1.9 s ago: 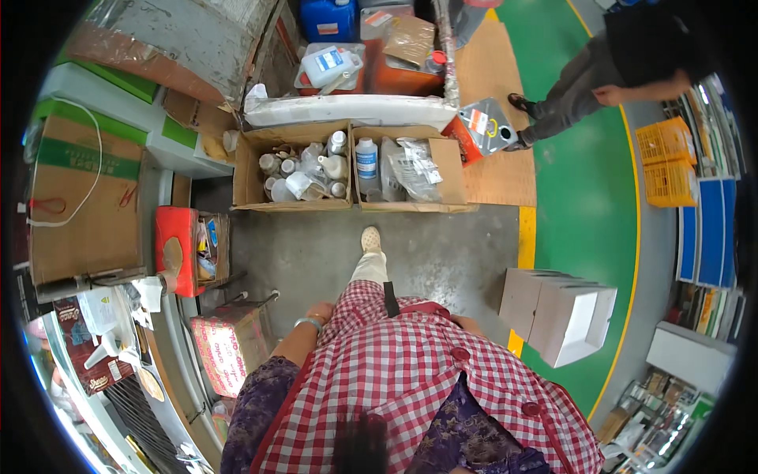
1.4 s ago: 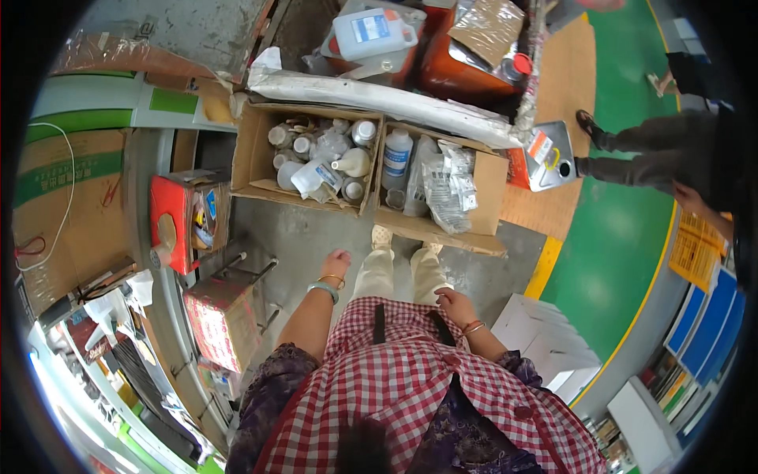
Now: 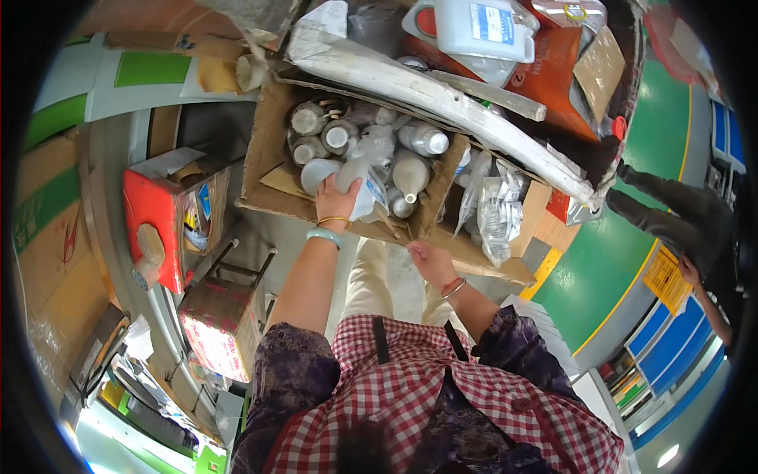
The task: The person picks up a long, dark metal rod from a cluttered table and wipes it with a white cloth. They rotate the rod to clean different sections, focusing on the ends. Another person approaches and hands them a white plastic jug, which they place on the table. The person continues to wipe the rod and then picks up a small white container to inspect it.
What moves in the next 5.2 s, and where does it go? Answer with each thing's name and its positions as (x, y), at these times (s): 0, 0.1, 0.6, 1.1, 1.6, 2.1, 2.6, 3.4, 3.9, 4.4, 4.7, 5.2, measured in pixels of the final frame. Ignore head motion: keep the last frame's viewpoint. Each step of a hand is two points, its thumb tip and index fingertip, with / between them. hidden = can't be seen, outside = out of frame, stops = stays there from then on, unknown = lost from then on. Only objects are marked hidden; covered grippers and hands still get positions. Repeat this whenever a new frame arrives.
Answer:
long dark-stained rod: (486, 94) (486, 94) (486, 94) (486, 94) (486, 94) (470, 84) (531, 155) (534, 241) (528, 239) (514, 239) (507, 243) (506, 240)
round container in a clear plastic bag: (375, 146) (375, 146) (375, 146) (375, 144) (378, 145) (397, 151) (394, 144) (384, 143) (413, 170) (611, 137) (648, 112) (647, 101)
white plastic jug with blue label: (364, 190) (364, 190) (364, 190) (364, 190) (342, 198) (355, 208) (360, 202) (364, 193) hidden hidden hidden hidden
crumpled clear plastic bag: (377, 28) (377, 28) (377, 28) (377, 28) (377, 28) (377, 28) (394, 30) (473, 90) (484, 92) (492, 103) (496, 109) (515, 117)
left hand: (359, 182)/(334, 171) (366, 175)/(341, 158) (368, 161)/(373, 138) (365, 156)/(371, 153) (362, 141)/(369, 134) (390, 138)/(395, 136) (375, 131)/(380, 128) (358, 125)/(357, 110) (350, 152)/(331, 124) (543, 94)/(516, 74) (617, 77)/(589, 47) (585, 77)/(560, 57)
right hand: (413, 252)/(410, 248) (413, 254)/(410, 250) (420, 285)/(417, 281) (417, 292)/(413, 289) (450, 263)/(447, 254) (506, 107)/(505, 100) (598, 260)/(598, 245) (536, 353)/(544, 347) (535, 343)/(540, 336) (521, 339)/(527, 332) (513, 343)/(520, 336) (506, 334)/(509, 322)

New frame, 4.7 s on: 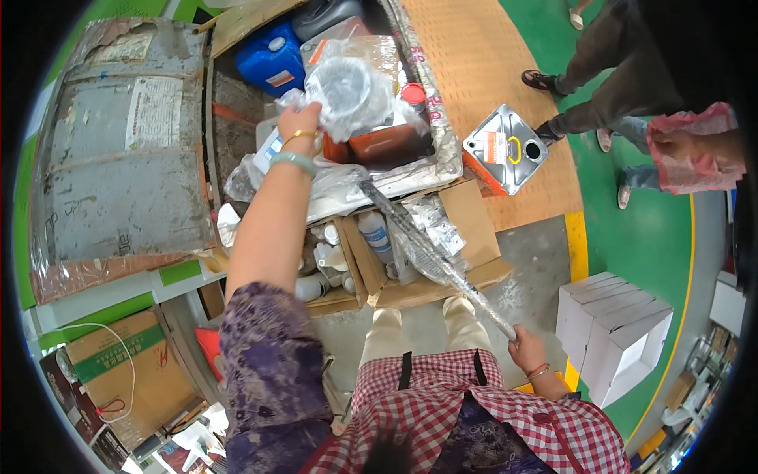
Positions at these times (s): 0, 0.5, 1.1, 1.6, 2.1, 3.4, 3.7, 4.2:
long dark-stained rod: (439, 261) (422, 263) (394, 312) (499, 298) (484, 254) (575, 180) (586, 204) (595, 198)
round container in a clear plastic bag: (345, 89) (362, 70) stops
crumpled clear plastic bag: (338, 186) (342, 183) (283, 216) (242, 195) (241, 204) stops
left hand: (318, 104)/(303, 107) (333, 117)/(319, 123) (261, 235)/(257, 233) (239, 203)/(222, 194) (297, 205)/(307, 188) (670, 84)/(649, 68) (638, 74)/(621, 47) (677, 59)/(658, 37)
right hand: (513, 343)/(516, 333) (476, 340)/(480, 327) (488, 377)/(494, 366) (529, 387)/(537, 386) (515, 387)/(522, 383) (615, 340)/(623, 324) (611, 344)/(620, 331) (613, 343)/(616, 331)

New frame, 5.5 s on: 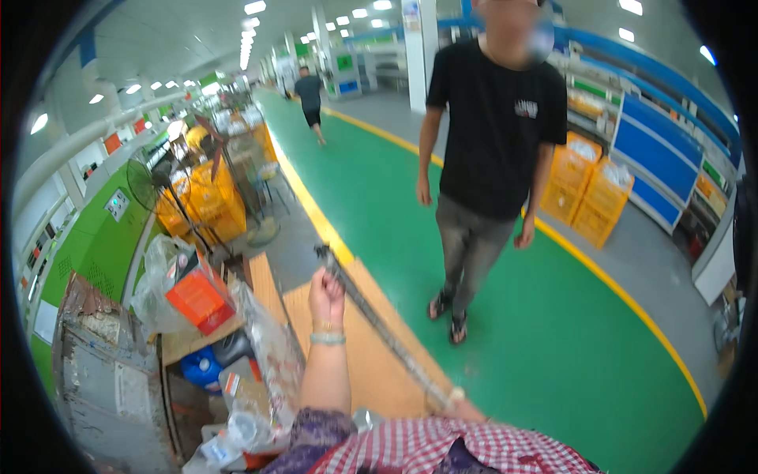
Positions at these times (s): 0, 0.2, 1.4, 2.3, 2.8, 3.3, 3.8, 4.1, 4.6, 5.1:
long dark-stained rod: (381, 329) (374, 289) (353, 165) (261, 181) (269, 116) (216, 166) (209, 199) (207, 206) (212, 203) (228, 189)
left hand: (318, 268)/(321, 281) (344, 274)/(350, 279) (330, 288)/(335, 288) (226, 210)/(221, 211) (267, 189)/(268, 189) (204, 170)/(201, 169) (195, 173)/(197, 182) (192, 179)/(197, 186) (189, 182)/(190, 183) (207, 180)/(209, 189)
right hand: (436, 413)/(441, 409) (431, 365)/(434, 366) (373, 231)/(372, 219) (292, 193)/(292, 194) (265, 130)/(264, 131) (253, 181)/(251, 181) (252, 193)/(249, 188) (252, 200)/(246, 198) (254, 203)/(251, 201) (266, 190)/(260, 182)

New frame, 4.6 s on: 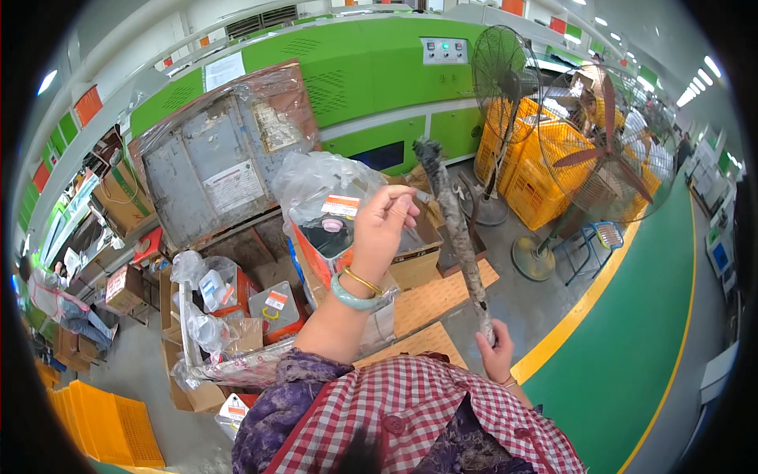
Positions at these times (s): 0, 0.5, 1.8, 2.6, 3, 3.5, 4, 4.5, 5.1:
long dark-stained rod: (462, 237) (484, 277) (494, 318) (484, 327) (495, 331) (506, 340) (533, 331) (528, 247) (521, 234)
left hand: (407, 196)/(417, 198) (459, 231)/(449, 243) (468, 241)/(470, 234) (442, 258)/(442, 252) (492, 313)/(492, 308) (494, 291)/(505, 292) (467, 221)/(478, 208) (510, 219)/(515, 211) (525, 218)/(515, 226)
right hand: (479, 335)/(486, 324) (521, 342)/(531, 328) (511, 379)/(520, 371) (507, 385)/(516, 375) (478, 337)/(480, 327) (491, 341)/(495, 340) (518, 329)/(524, 329) (516, 251)/(519, 246) (527, 243)/(511, 237)

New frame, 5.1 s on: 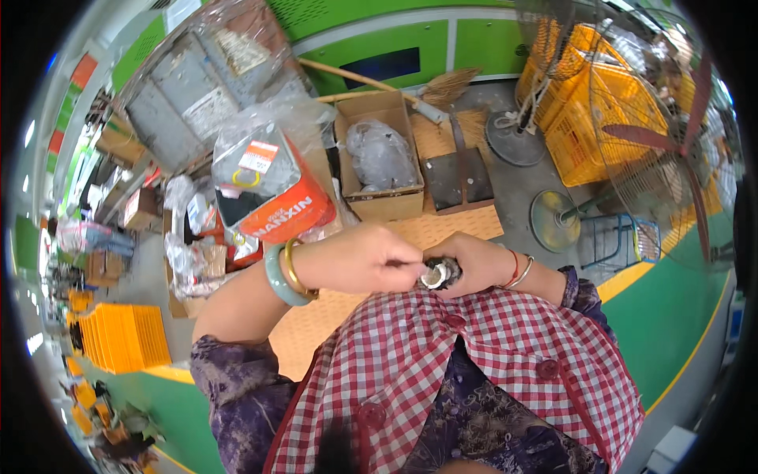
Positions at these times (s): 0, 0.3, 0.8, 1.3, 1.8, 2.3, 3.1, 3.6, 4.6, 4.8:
long dark-stained rod: (439, 275) (442, 278) (445, 230) (441, 155) (438, 149) (471, 147) (493, 158) (490, 132) (372, 211) (346, 233)
left hand: (420, 275)/(396, 281) (416, 257)/(412, 278) (415, 250)/(418, 244) (376, 123)/(392, 128) (363, 115)/(385, 126) (351, 103)/(358, 78) (370, 97)/(370, 84) (465, 134)/(464, 106) (386, 243)/(384, 230) (358, 263)/(362, 245)
right hand: (437, 296)/(418, 273) (444, 296)/(423, 279) (431, 254)/(426, 245) (420, 165)/(416, 140) (403, 151)/(406, 129) (447, 116)/(456, 89) (476, 133)/(487, 114) (473, 111)/(497, 83) (398, 152)/(388, 141) (365, 170)/(351, 169)

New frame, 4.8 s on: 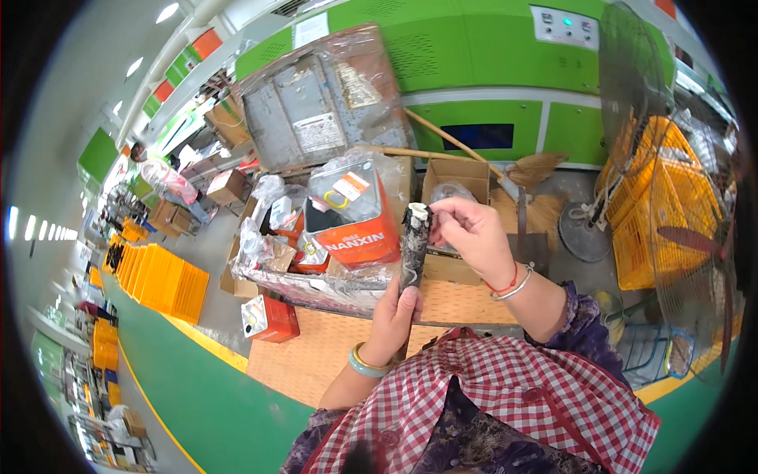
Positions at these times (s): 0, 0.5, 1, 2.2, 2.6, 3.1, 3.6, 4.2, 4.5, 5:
long dark-stained rod: (411, 263) (383, 286) (369, 289) (364, 309) (385, 300) (368, 311) (412, 358) (391, 319) (390, 334) (397, 348)
left hand: (412, 288)/(420, 277) (394, 310)/(387, 299) (373, 310)/(389, 297) (388, 321)/(369, 319) (401, 322)/(392, 314) (386, 329)/(367, 323) (431, 370)/(419, 356) (413, 323)/(393, 312) (422, 330)/(395, 321) (432, 347)/(410, 344)
right hand: (438, 219)/(429, 215) (400, 244)/(392, 242) (375, 236)/(372, 239) (368, 273)/(382, 274) (400, 263)/(410, 276) (375, 285)/(393, 297) (449, 331)/(446, 327) (411, 319)/(411, 319) (406, 325)/(412, 327) (418, 340)/(414, 341)

